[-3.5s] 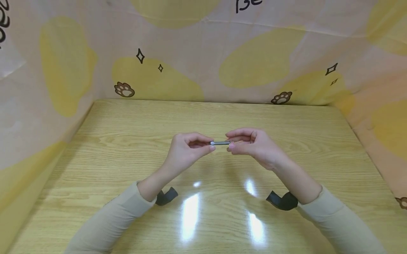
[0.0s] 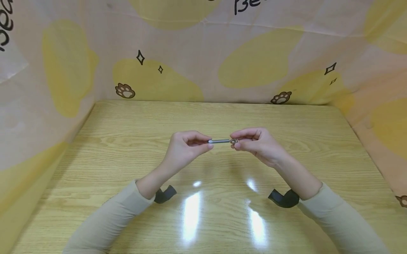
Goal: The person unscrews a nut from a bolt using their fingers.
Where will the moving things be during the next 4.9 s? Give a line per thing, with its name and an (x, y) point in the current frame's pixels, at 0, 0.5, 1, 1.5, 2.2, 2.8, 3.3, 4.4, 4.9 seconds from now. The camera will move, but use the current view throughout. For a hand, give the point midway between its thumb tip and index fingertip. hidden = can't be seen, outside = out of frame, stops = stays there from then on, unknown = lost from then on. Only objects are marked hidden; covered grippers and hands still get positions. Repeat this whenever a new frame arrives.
silver metal nut: (234, 141) (238, 141) (242, 142) (246, 142) (249, 145) (246, 149) (245, 149) (240, 147) (239, 150)
right hand: (231, 142) (235, 141) (240, 142) (243, 145) (246, 147) (244, 151) (242, 152) (237, 149) (235, 151)

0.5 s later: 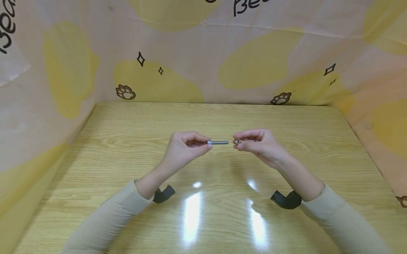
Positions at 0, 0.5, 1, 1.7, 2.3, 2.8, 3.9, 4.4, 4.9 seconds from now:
silver metal nut: (237, 142) (242, 142) (246, 143) (248, 146) (246, 149) (245, 150) (240, 148) (239, 150) (236, 150)
right hand: (234, 142) (239, 143) (243, 145) (246, 148) (243, 151) (242, 153) (237, 150) (235, 152) (233, 153)

